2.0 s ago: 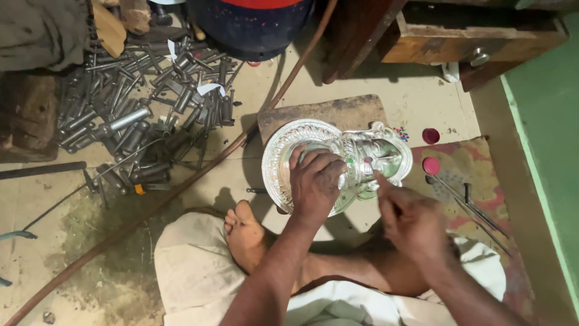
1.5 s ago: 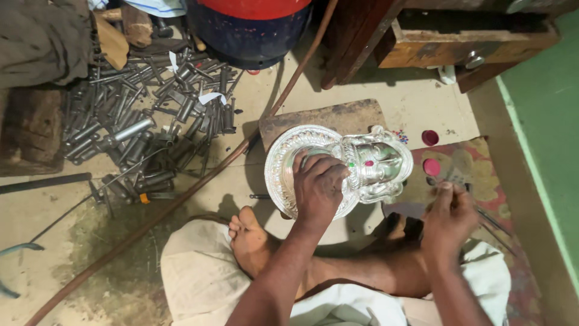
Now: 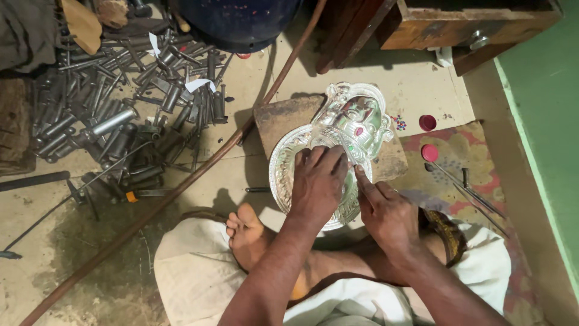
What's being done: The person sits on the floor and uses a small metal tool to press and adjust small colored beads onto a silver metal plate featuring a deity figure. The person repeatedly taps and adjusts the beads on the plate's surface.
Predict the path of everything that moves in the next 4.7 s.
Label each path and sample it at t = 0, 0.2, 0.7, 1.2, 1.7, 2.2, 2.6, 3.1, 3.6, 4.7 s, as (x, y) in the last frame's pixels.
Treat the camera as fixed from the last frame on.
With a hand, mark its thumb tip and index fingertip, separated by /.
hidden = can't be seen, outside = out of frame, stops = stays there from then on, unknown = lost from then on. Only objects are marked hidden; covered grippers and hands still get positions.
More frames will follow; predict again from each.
small flat metal file: (354, 163) (352, 163) (353, 159) (348, 141) (357, 160) (347, 146) (354, 157) (373, 154) (353, 155) (366, 156)
right hand: (365, 193)/(359, 170) (364, 192)/(357, 168) (366, 192)/(360, 169) (364, 185)/(355, 156) (370, 188)/(366, 166) (367, 189)/(358, 162) (362, 180)/(351, 151) (380, 175)/(382, 168) (370, 182)/(361, 161) (378, 180)/(374, 158)

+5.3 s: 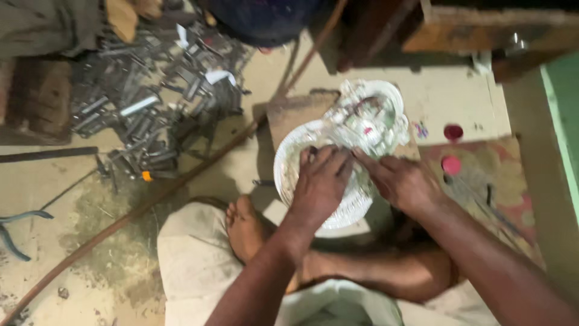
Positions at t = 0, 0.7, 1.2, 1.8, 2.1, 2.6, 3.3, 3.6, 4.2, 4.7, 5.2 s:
silver deity face plate: (342, 152) (343, 156) (346, 161) (347, 158) (350, 159) (345, 157) (354, 160) (354, 160) (352, 161) (354, 160) (348, 164)
small flat metal file: (350, 149) (365, 162) (367, 166) (355, 164) (355, 166) (352, 159) (394, 154) (355, 169) (357, 171) (357, 167) (353, 166)
left hand: (344, 176)/(349, 162) (344, 178)/(351, 161) (351, 162)/(349, 154) (348, 160)/(352, 155) (355, 159)/(356, 155) (346, 164)/(346, 162) (356, 163)/(354, 156) (351, 163)/(354, 157) (348, 163)/(356, 158) (348, 173)/(358, 167) (344, 177)/(347, 168)
right hand: (380, 184)/(361, 158) (389, 185)/(377, 163) (374, 187)/(370, 167) (361, 189)/(358, 171) (363, 186)/(359, 168) (362, 188)/(358, 168) (403, 172)/(392, 156) (369, 186)/(360, 168) (367, 187)/(361, 168) (368, 190)/(362, 171) (365, 194)/(356, 176)

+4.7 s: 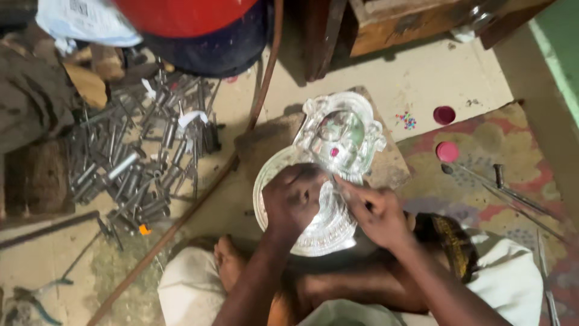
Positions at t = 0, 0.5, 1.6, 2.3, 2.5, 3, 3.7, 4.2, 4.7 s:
silver deity face plate: (320, 172) (319, 175) (317, 176) (320, 174) (320, 171) (320, 175) (319, 177) (315, 184) (311, 188)
small flat metal file: (331, 176) (328, 175) (334, 183) (334, 184) (329, 173) (328, 170) (333, 187) (386, 110) (362, 117)
left hand: (318, 186)/(324, 178) (318, 189)/(318, 180) (317, 177)/(322, 173) (315, 176)/(324, 172) (317, 180)/(324, 177) (316, 182)/(321, 180) (320, 173)/(321, 174) (278, 202)/(258, 182) (252, 236)/(261, 221)
right hand: (347, 197)/(337, 178) (345, 201)/(333, 184) (339, 205)/(338, 185) (341, 203)/(339, 180) (340, 206)/(337, 182) (342, 194)/(333, 173) (342, 202)/(339, 183) (382, 131)/(388, 101) (365, 132)/(363, 115)

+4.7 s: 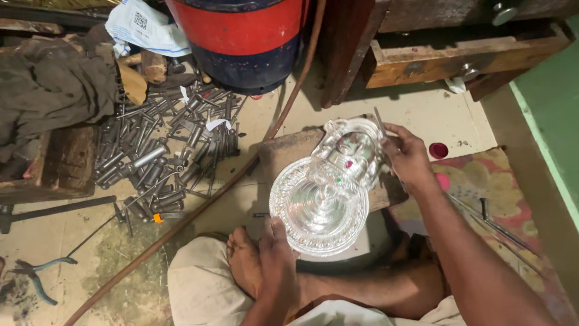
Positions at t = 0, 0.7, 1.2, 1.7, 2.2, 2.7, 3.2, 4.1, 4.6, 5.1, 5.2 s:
silver deity face plate: (331, 187) (342, 221) (346, 217) (357, 207) (357, 209) (358, 209) (361, 207) (359, 207) (362, 210) (359, 214) (358, 214)
small flat metal file: (382, 129) (413, 270) (420, 275) (418, 243) (375, 235) (369, 235) (373, 232) (372, 219) (423, 225) (376, 232) (372, 229)
left hand: (275, 222)/(281, 213) (318, 150)/(313, 150) (334, 155)/(324, 147) (346, 214)/(343, 199) (359, 217)/(359, 207) (359, 218)/(364, 212) (359, 219)/(367, 211) (360, 225)/(369, 217) (364, 221)/(366, 210) (362, 222)/(366, 215) (360, 222)/(365, 215)
right hand: (384, 143)/(382, 128) (410, 289)/(415, 272) (420, 294)/(413, 279) (430, 276)/(427, 257) (386, 267)/(385, 244) (378, 262)/(374, 241) (381, 261)/(378, 239) (380, 255)/(379, 231) (435, 258)/(434, 233) (378, 259)/(380, 239) (375, 258)/(378, 239)

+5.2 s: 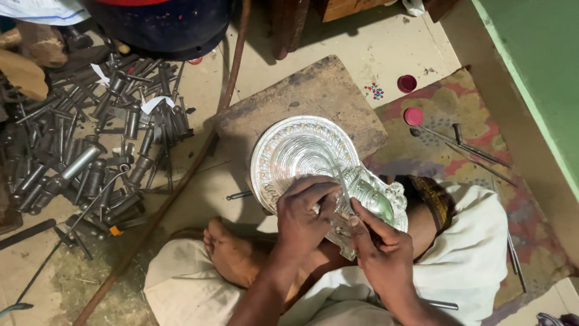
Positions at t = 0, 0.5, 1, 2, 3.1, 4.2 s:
silver deity face plate: (328, 187) (320, 183) (317, 189) (321, 186) (324, 192) (321, 188)
small flat metal file: (346, 195) (342, 188) (341, 192) (344, 190) (349, 208) (343, 195)

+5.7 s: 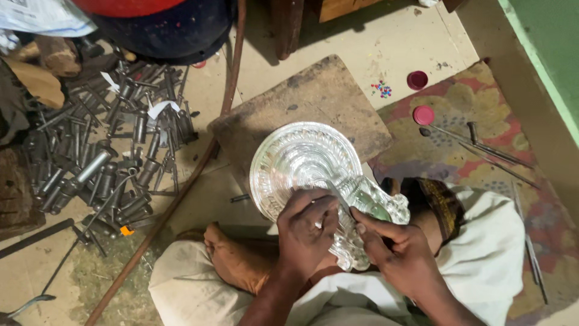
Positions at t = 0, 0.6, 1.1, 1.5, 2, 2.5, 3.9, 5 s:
silver deity face plate: (327, 194) (329, 201) (326, 200) (326, 203) (329, 204) (329, 205) (302, 220) (308, 211)
small flat metal file: (345, 206) (352, 220) (351, 208) (352, 216) (357, 226) (424, 169) (331, 221) (325, 238)
left hand: (333, 215)/(336, 205) (335, 211)/(336, 202) (334, 209)/(333, 201) (332, 213)/(332, 204) (334, 215)/(334, 204) (317, 225)/(310, 213) (309, 230)/(291, 219) (302, 232)/(304, 219)
right hand: (364, 244)/(354, 223) (361, 242)/(354, 218) (370, 233)/(361, 217) (372, 246)/(361, 227) (367, 248)/(357, 227) (434, 193)/(431, 172) (358, 239)/(345, 221) (349, 252)/(333, 244)

